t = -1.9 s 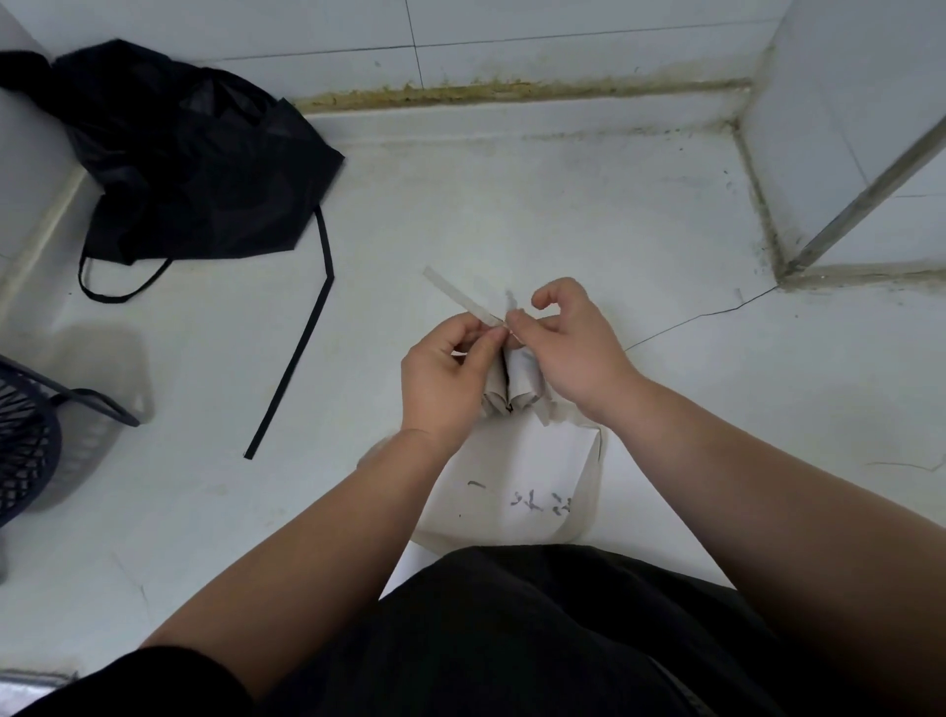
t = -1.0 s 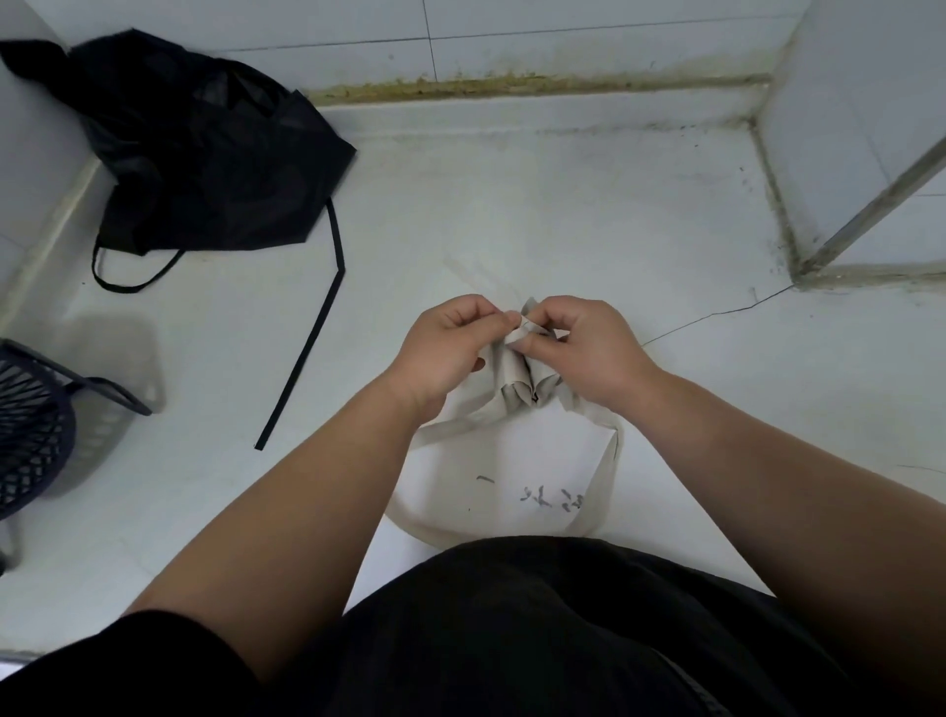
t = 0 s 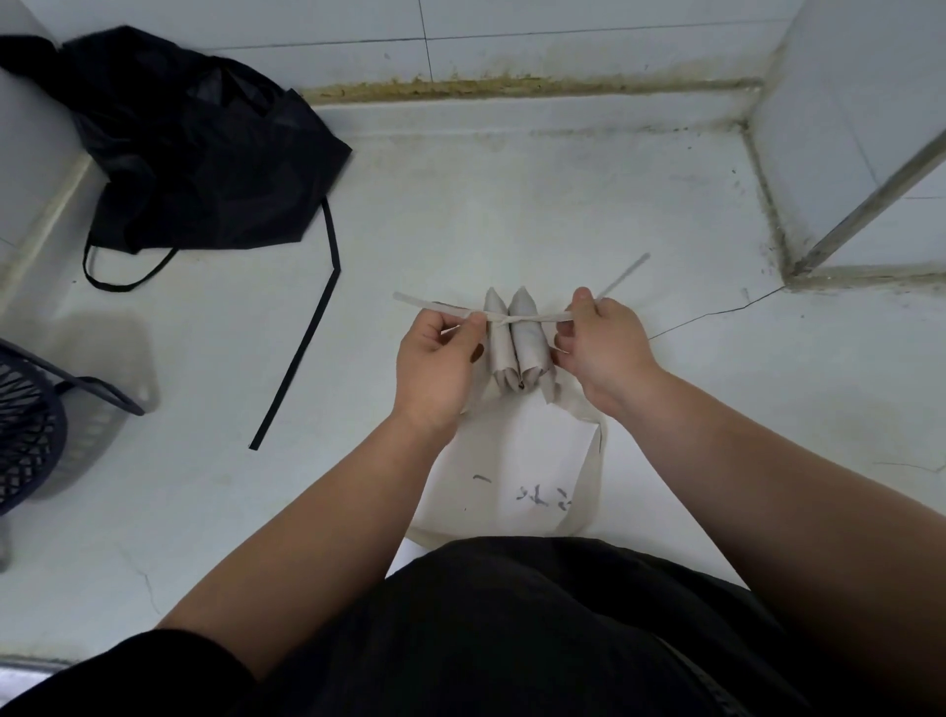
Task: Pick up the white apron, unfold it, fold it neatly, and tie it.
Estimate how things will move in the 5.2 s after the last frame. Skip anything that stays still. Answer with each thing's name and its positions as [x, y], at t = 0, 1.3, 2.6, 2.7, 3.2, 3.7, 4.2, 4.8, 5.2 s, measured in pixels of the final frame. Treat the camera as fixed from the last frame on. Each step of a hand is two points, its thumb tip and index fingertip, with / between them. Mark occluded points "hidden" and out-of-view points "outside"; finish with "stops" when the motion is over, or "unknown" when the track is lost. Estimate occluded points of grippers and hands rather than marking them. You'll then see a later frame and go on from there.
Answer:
white apron: [517, 346] [525, 339] [520, 371] [523, 373] [523, 370] [518, 374] [516, 376] [533, 382] [533, 388]
left hand: [481, 316]/[482, 323] [491, 297]/[495, 315] [513, 335]/[514, 310] [515, 334]/[519, 313] [514, 323]/[508, 307] [498, 324]/[501, 322] [502, 319]/[498, 325] [495, 357]/[502, 370] [495, 363]/[500, 383]
right hand: [574, 287]/[564, 319] [555, 304]/[548, 324] [523, 305]/[521, 321] [520, 306]/[524, 329] [524, 327]/[531, 350] [522, 340]/[521, 344] [524, 332]/[510, 320] [573, 340]/[547, 328] [536, 331]/[534, 341]

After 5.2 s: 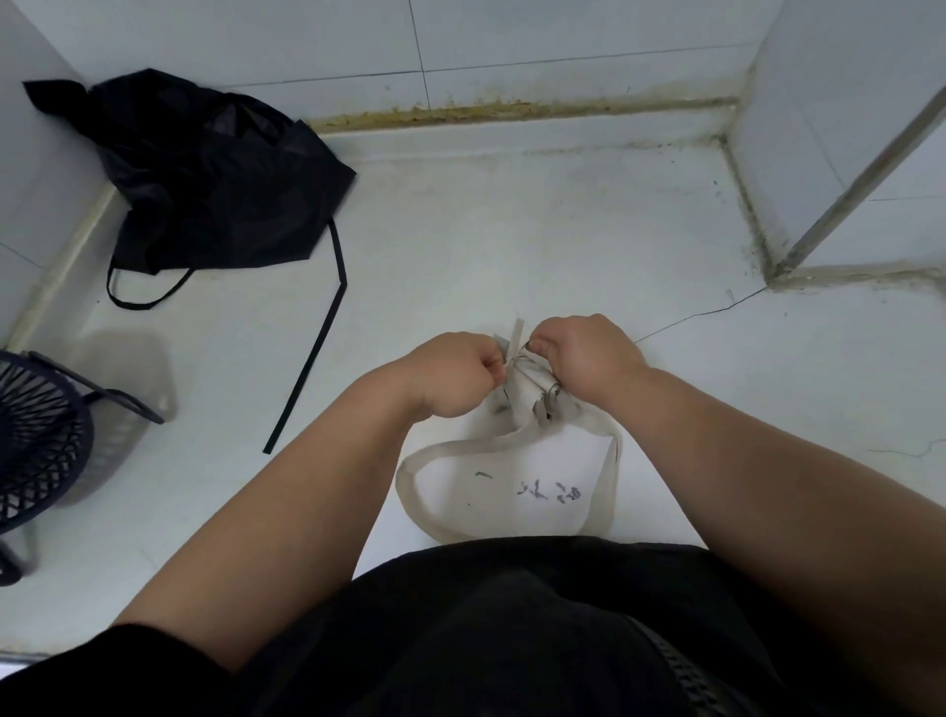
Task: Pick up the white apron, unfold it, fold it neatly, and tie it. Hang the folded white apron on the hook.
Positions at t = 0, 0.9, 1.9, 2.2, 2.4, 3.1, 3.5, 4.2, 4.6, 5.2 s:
white apron: [531, 387] [470, 320] outside outside outside hidden hidden hidden hidden hidden
left hand: [493, 364]/[498, 381] [477, 314]/[435, 326] [510, 494]/[541, 554] [874, 504]/[926, 598] outside unknown
right hand: [532, 334]/[530, 345] [585, 373]/[583, 382] outside outside unknown

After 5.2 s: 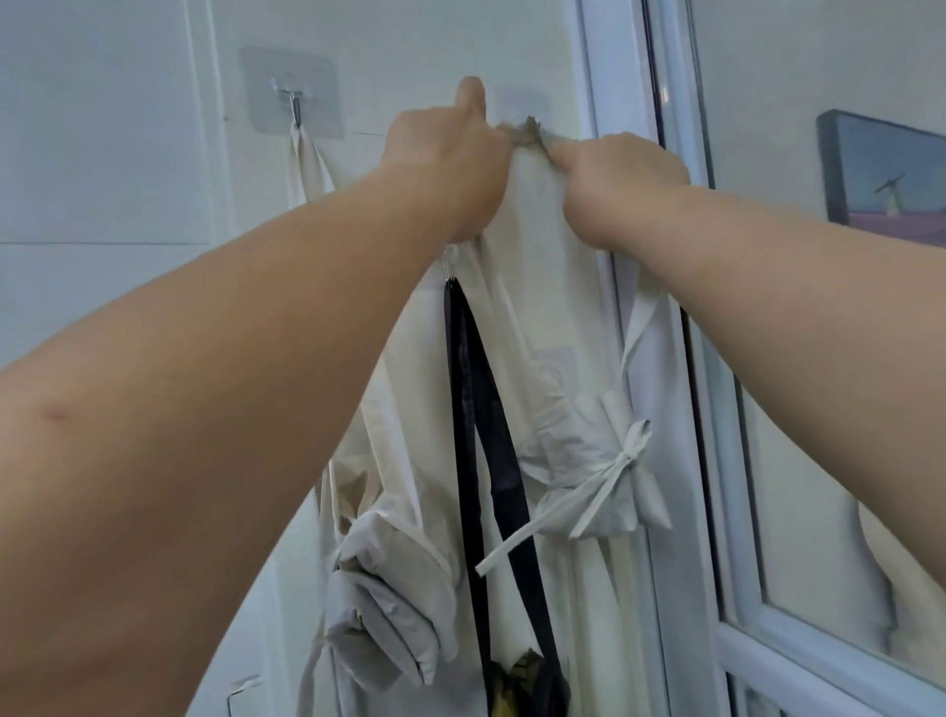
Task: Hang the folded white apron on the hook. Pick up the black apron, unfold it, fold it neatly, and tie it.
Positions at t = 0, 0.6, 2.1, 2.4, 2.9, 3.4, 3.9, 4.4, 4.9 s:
white apron: [588, 464] [611, 545] hidden hidden hidden hidden hidden hidden hidden
left hand: [458, 165]/[496, 112] [506, 221]/[517, 209] unknown
right hand: [595, 176]/[539, 135] [571, 235]/[542, 174] unknown

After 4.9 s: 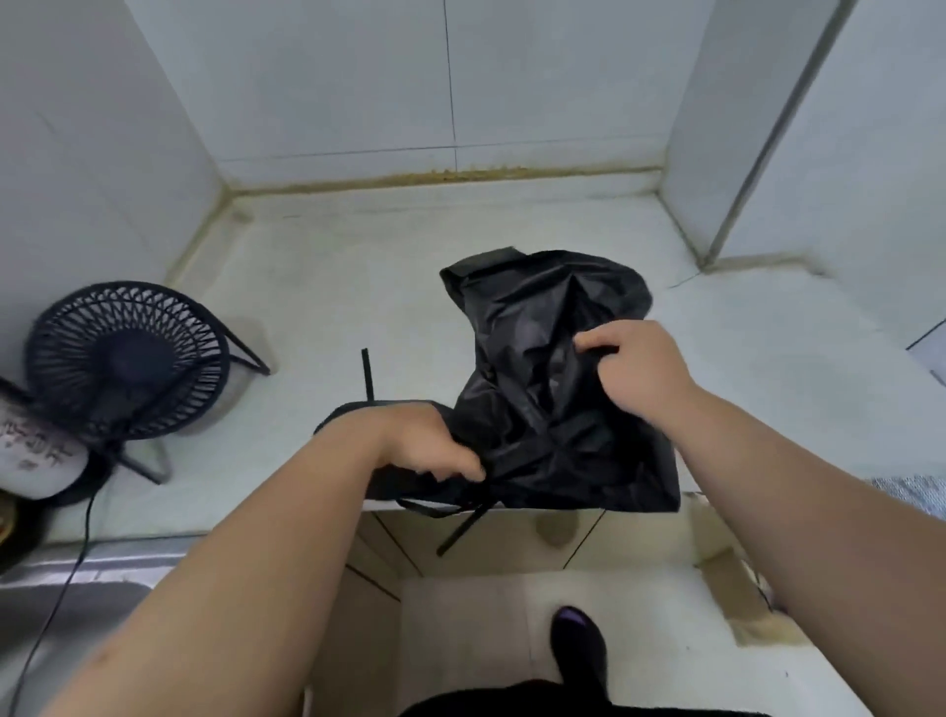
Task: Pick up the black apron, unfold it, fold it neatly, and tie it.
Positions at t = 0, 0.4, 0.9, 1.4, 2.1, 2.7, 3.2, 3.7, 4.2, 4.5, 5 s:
black apron: [547, 392] [596, 536] [815, 617] outside outside [889, 673] outside outside outside outside outside
left hand: [490, 466]/[452, 481] [556, 442]/[561, 334] [697, 497]/[651, 487] [890, 639]/[892, 643] [744, 713]/[694, 674] [683, 543]/[657, 554] [846, 631]/[822, 561] outside [656, 536]/[683, 619] [645, 524]/[533, 440] [837, 579]/[812, 575]
right hand: [611, 352]/[570, 340] [726, 446]/[686, 472] [938, 458]/outside outside outside outside [945, 549]/outside outside outside outside outside

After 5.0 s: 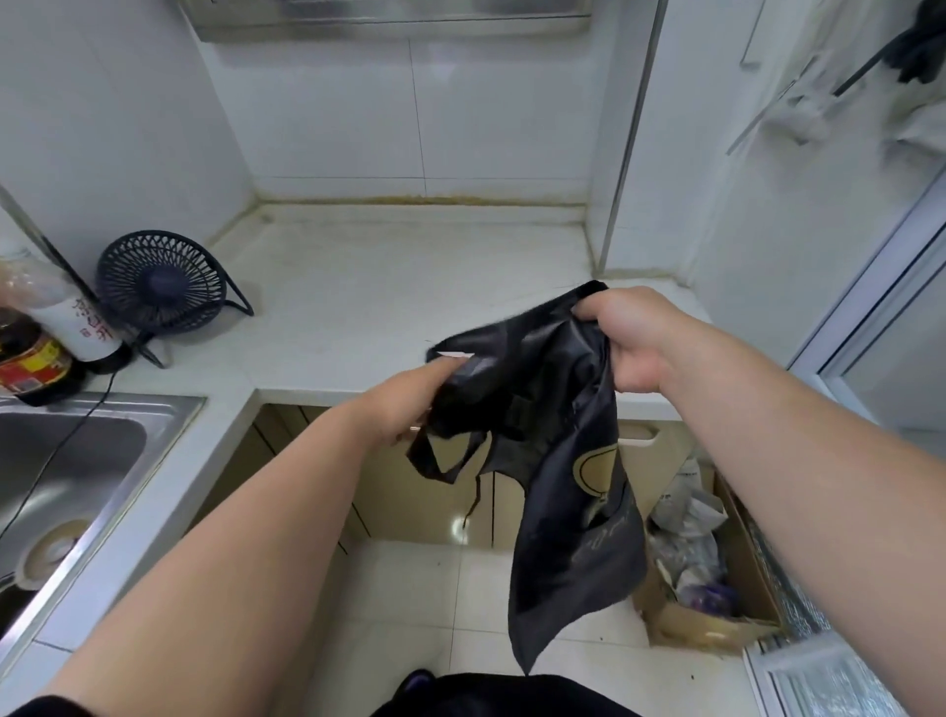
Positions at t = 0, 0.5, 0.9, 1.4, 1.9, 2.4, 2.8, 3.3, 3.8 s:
black apron: [554, 451] [528, 458] [497, 420] [507, 415] [511, 355] [455, 253] [451, 239] [456, 288] [457, 320]
left hand: [474, 363]/[487, 381] [418, 338]/[442, 331] [381, 282]/[383, 275] [374, 315]/[378, 306] [420, 175]/[421, 145] [408, 87]/[384, 63] [423, 120]/[409, 112] [432, 224]/[425, 210] [422, 296]/[446, 280]
right hand: [570, 321]/[554, 321] [591, 337]/[573, 323] [626, 269]/[637, 291] [621, 286]/[609, 287] [593, 175]/[564, 163] [498, 79]/[497, 65] [491, 114]/[488, 107] [480, 211]/[489, 202] [449, 286]/[456, 282]

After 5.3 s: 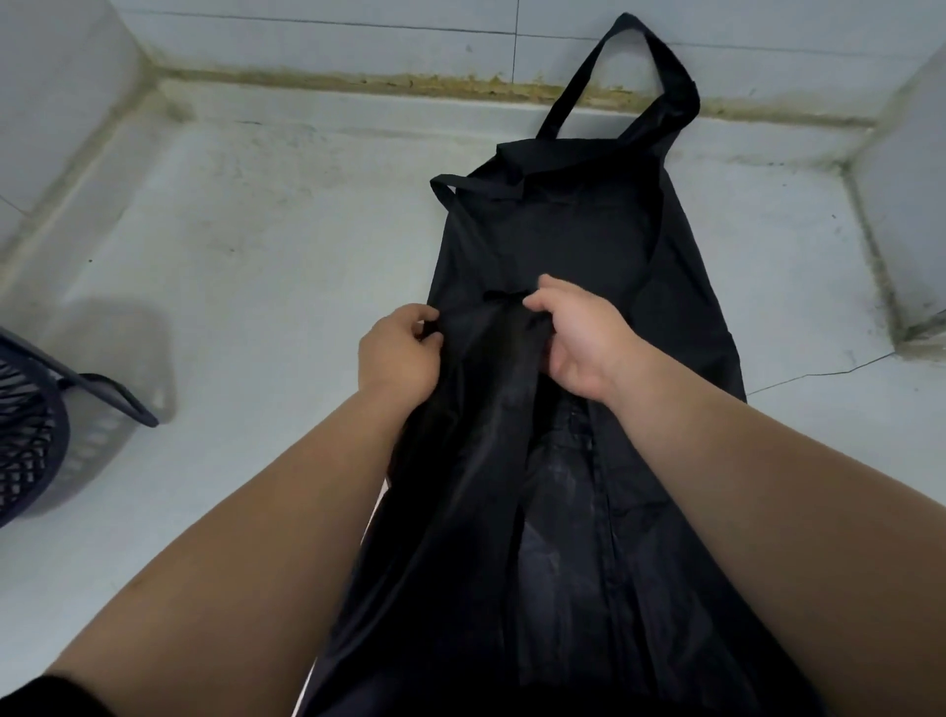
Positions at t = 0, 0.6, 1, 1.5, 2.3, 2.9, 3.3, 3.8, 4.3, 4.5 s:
black apron: [562, 429] [572, 431] [582, 434] [567, 425] [552, 415] [562, 433] [565, 466] [582, 564] [576, 598] [584, 595]
left hand: [432, 333]/[436, 312] [458, 339]/[451, 322] [620, 367]/[614, 351] [510, 251]/[508, 266] [551, 399]/[504, 368] [547, 334]/[541, 349] [470, 401]/[495, 383] [322, 679]/[325, 615] [354, 715]/outside outside
right hand: [520, 305]/[536, 272] [734, 273]/[809, 197] [638, 370]/[645, 317] [570, 374]/[609, 330] [562, 359]/[580, 377] [562, 384]/[566, 337] [570, 435]/[590, 466] [523, 703]/outside outside outside

